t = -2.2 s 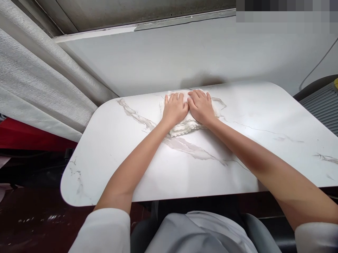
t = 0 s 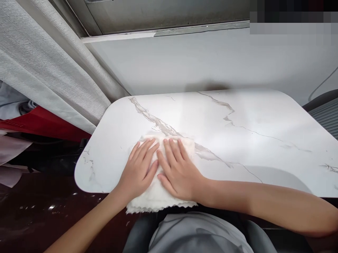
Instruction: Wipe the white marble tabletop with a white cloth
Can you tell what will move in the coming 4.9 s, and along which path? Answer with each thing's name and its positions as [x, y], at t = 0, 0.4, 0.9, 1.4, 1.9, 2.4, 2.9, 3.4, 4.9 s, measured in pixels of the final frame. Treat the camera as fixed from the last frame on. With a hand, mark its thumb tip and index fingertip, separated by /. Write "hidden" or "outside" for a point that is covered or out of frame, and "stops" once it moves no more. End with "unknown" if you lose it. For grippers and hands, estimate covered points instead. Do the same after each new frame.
white cloth: [161, 174] [142, 163] [151, 119] [153, 104] [136, 103] [124, 109] [117, 130] [105, 167] [132, 104]
left hand: [156, 161]/[164, 143] [135, 149]/[143, 135] [147, 108]/[150, 105] [149, 92]/[152, 90] [133, 92]/[136, 94] [118, 100]/[121, 96] [111, 119]/[114, 113] [94, 153]/[98, 143] [128, 95]/[128, 93]
right hand: [157, 176]/[157, 151] [135, 164]/[135, 144] [150, 115]/[151, 106] [154, 96]/[158, 92] [136, 97]/[142, 91] [122, 106]/[128, 97] [115, 127]/[122, 114] [98, 166]/[102, 147] [133, 98]/[135, 94]

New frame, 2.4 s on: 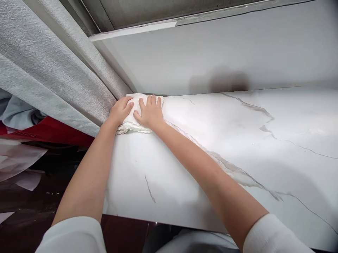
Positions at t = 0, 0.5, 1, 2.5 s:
white cloth: [137, 113] [131, 137] [119, 182] [146, 108]
left hand: [132, 103]/[134, 99] [125, 126]/[128, 118] [108, 167]/[112, 153] [141, 97]/[142, 94]
right hand: [136, 110]/[142, 100] [130, 135]/[136, 120] [112, 184]/[117, 160] [147, 101]/[149, 96]

